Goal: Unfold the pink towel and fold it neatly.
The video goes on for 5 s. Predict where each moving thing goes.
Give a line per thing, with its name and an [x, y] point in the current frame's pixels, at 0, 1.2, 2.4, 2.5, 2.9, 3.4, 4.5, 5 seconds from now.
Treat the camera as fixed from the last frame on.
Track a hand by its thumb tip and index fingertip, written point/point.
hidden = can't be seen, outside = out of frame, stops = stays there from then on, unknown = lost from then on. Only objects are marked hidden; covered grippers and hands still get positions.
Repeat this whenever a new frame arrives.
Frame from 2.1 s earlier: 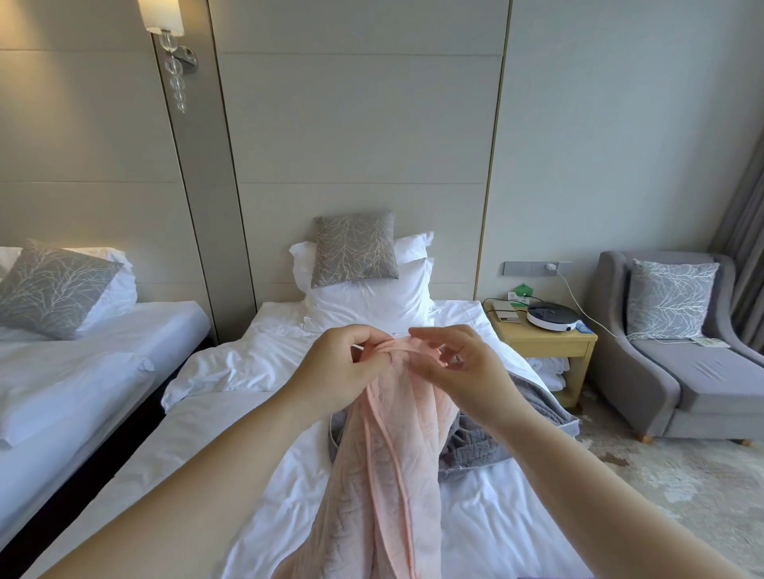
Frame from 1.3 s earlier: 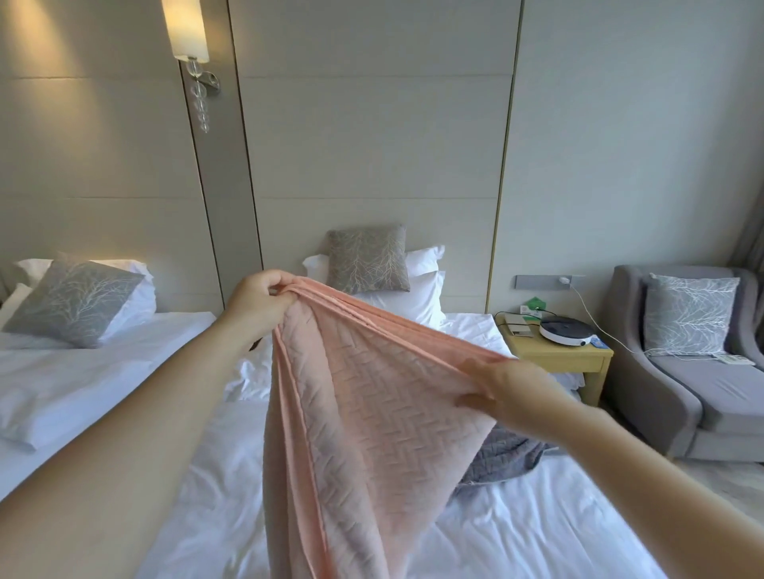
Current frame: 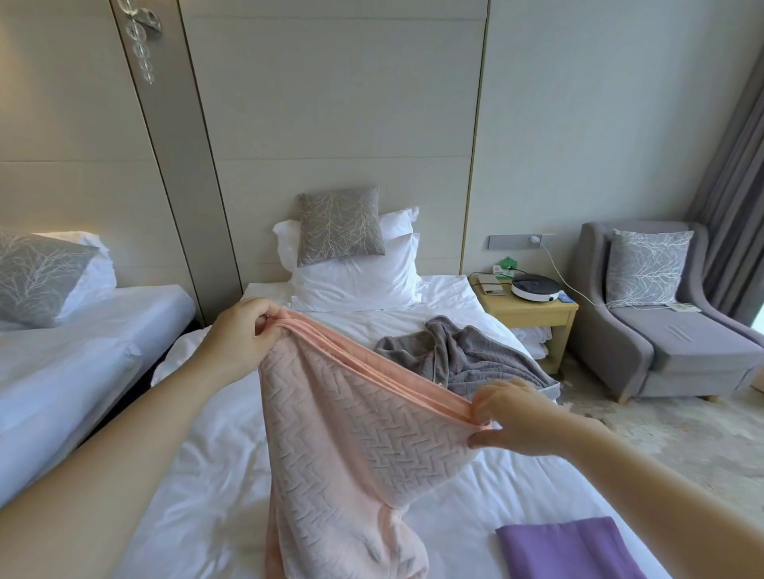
pink towel: [352, 442] [375, 453] [353, 351] [352, 330] [338, 275] [342, 492] outside outside
left hand: [281, 325]/[288, 323] [263, 354]/[256, 348] [248, 219]/[252, 218] [249, 190]/[252, 185] [233, 220]/[226, 215] outside outside outside
right hand: [462, 441]/[465, 424] [496, 364]/[499, 364] [438, 216]/[438, 211] [435, 192]/[433, 186] [429, 223]/[435, 215] outside outside outside

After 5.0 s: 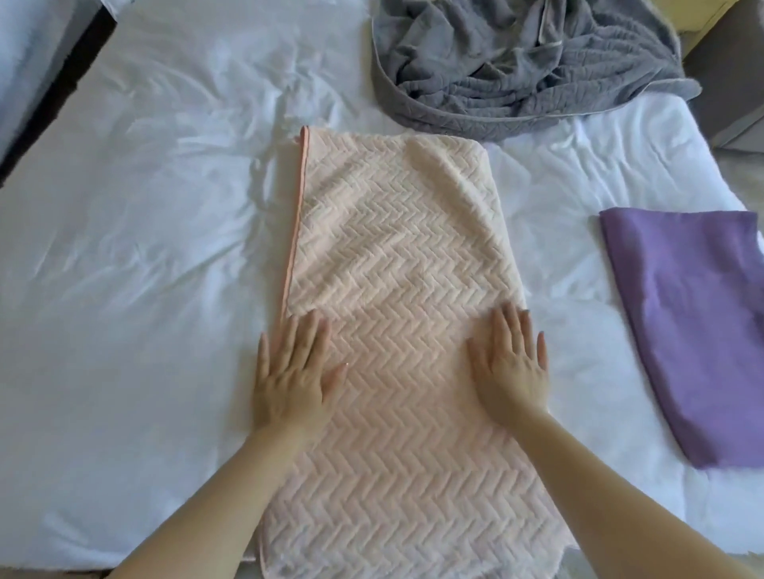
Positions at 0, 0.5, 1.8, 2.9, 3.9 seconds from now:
pink towel: [403, 322] [403, 322] [394, 296] [396, 278] [401, 265]
left hand: [342, 363]/[323, 327] [342, 255]/[328, 232] [338, 158]/[326, 150] [331, 138]/[326, 135] [318, 125]/[319, 121]
right hand: [479, 338]/[503, 306] [469, 240]/[488, 210] [463, 184]/[467, 182] [488, 140]/[477, 148] [479, 117]/[489, 127]

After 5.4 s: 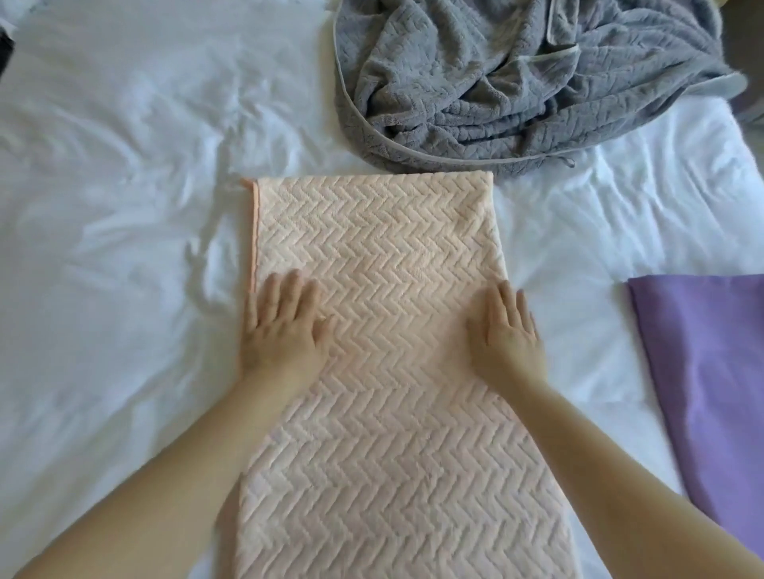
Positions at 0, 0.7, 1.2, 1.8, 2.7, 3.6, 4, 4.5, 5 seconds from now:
pink towel: [394, 376] [394, 376] [390, 440] [402, 446] [389, 356] [387, 363] [393, 380] [436, 568] [407, 416]
left hand: [328, 311]/[308, 271] outside outside outside [247, 362]/[250, 359] [328, 577]/[312, 467] outside/[279, 513] outside [264, 361]/[257, 362]
right hand: [474, 313]/[499, 281] outside/[545, 575] outside outside [524, 343]/[525, 363] [505, 549]/[506, 434] [568, 550]/[553, 497] outside [539, 372]/[527, 358]

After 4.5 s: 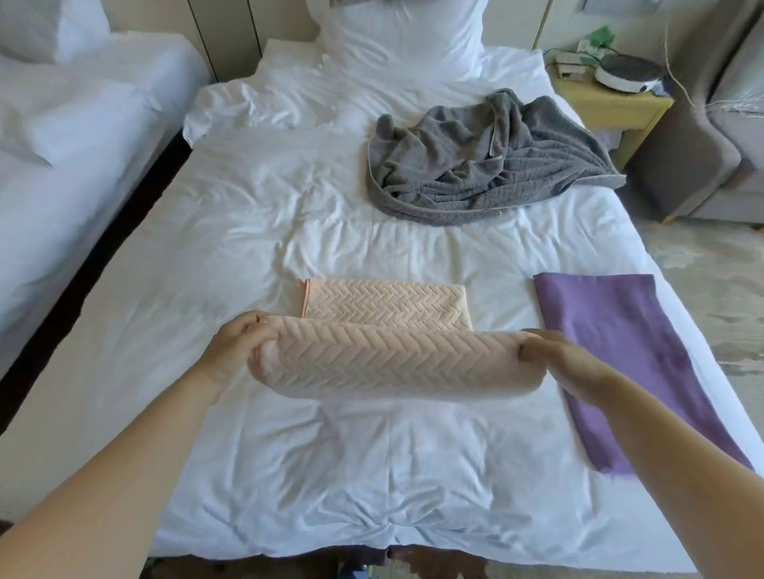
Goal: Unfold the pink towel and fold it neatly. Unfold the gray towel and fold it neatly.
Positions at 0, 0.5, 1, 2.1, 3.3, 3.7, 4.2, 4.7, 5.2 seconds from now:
pink towel: [392, 344] [391, 328] [391, 317] [386, 331] [507, 299] [640, 350] [625, 371] [620, 365] [620, 365]
left hand: [277, 330]/[281, 328] [317, 286]/[311, 295] [321, 276]/[304, 265] [378, 327]/[365, 295] [467, 241]/[462, 202] [647, 266]/[662, 234] [629, 289]/[638, 268] [630, 352]/[659, 339] [632, 354]/[659, 339]
right hand: [515, 348]/[509, 359] [457, 292]/[458, 297] [459, 281]/[481, 277] [406, 322]/[422, 293] [591, 317]/[635, 313] [728, 409]/outside [712, 420]/outside [637, 370]/[685, 374] [638, 370]/[683, 374]

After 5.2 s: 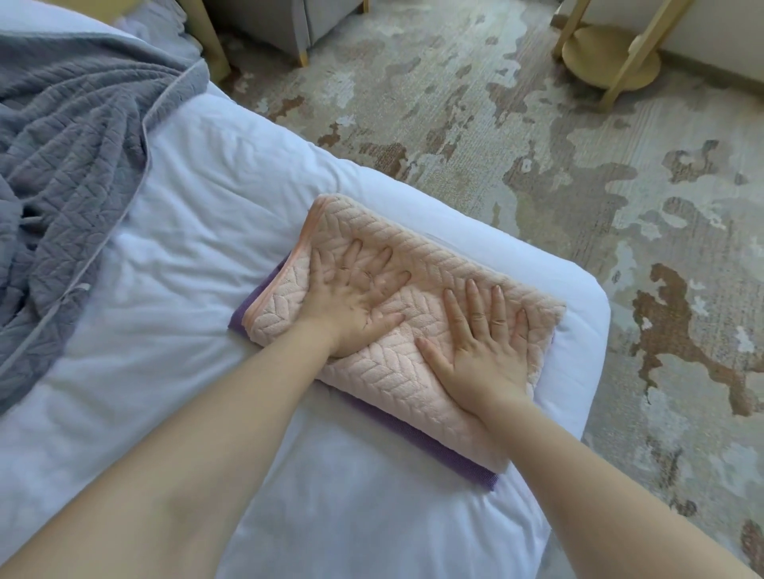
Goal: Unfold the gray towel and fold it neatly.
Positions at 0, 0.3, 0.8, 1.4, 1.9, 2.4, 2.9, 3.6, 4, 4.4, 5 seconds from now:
gray towel: [66, 179] [66, 179] [66, 179] outside hidden hidden hidden hidden hidden hidden hidden
left hand: [401, 311]/[404, 265] [196, 343]/[161, 304] [38, 516]/outside [57, 507]/[11, 499] unknown
right hand: [424, 334]/[454, 283] [370, 336]/[376, 271] [137, 380]/[114, 336] [70, 379]/[87, 370] unknown

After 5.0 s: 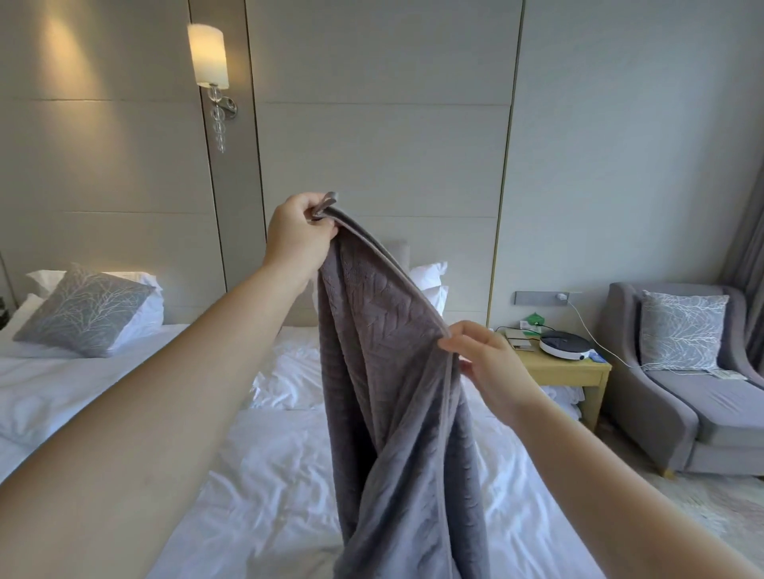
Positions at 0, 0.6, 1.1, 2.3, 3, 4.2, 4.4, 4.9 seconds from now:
gray towel: [400, 412] [412, 425] [403, 427] [382, 428] [437, 463] [450, 503] [422, 492] [422, 496]
left hand: [329, 220]/[334, 200] [393, 274]/[386, 219] [410, 254]/[408, 261] [385, 241]/[385, 246] [426, 330]/[437, 348] [443, 397]/[441, 422] [425, 373]/[426, 392] [418, 386]/[432, 370]
right hand: [436, 346]/[444, 352] [439, 291]/[440, 299] [427, 359]/[434, 353] [407, 407]/[421, 415] [440, 329]/[442, 341] [443, 411]/[444, 413] [468, 421]/[493, 422] [464, 405]/[477, 396]

